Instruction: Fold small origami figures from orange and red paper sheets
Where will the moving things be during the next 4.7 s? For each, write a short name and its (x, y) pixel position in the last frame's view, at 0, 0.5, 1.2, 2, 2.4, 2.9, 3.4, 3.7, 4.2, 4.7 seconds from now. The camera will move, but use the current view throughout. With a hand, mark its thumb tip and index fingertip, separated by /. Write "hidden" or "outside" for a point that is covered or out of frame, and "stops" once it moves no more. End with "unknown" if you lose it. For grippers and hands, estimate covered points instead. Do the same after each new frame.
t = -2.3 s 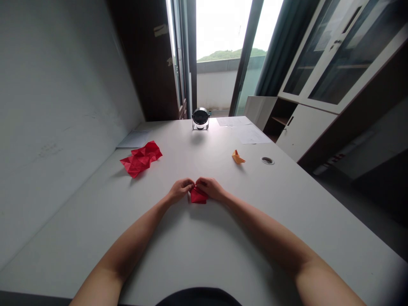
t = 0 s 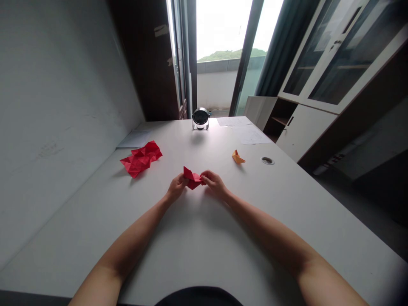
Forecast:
small red origami boat: (193, 178) (192, 179) (192, 179) (195, 180) (195, 186) (196, 189) (193, 181) (194, 183) stops

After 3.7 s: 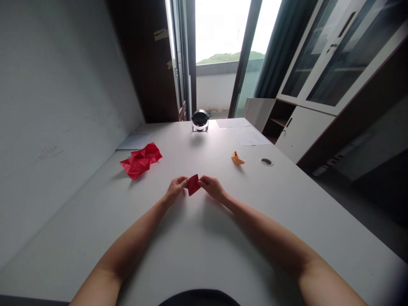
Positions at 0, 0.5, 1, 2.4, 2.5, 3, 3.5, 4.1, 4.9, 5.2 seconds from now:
right hand: (199, 183)/(202, 187) (198, 184)/(199, 185) (197, 186)/(194, 183) (199, 184)/(196, 183) (200, 185)/(197, 183) (202, 181)/(201, 183) stops

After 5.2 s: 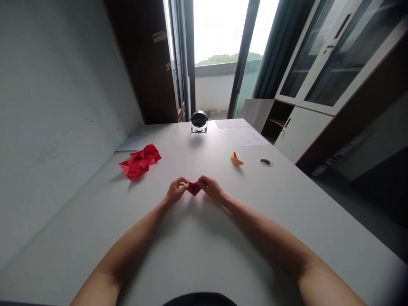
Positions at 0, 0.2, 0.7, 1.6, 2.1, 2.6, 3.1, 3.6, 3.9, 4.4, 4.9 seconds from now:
left hand: (189, 185)/(189, 186) (186, 180)/(186, 182) (184, 179)/(184, 181) (187, 181)/(187, 176) (190, 184)/(191, 181) (190, 186)/(192, 182) (191, 186)/(192, 185) (193, 188)/(193, 188) stops

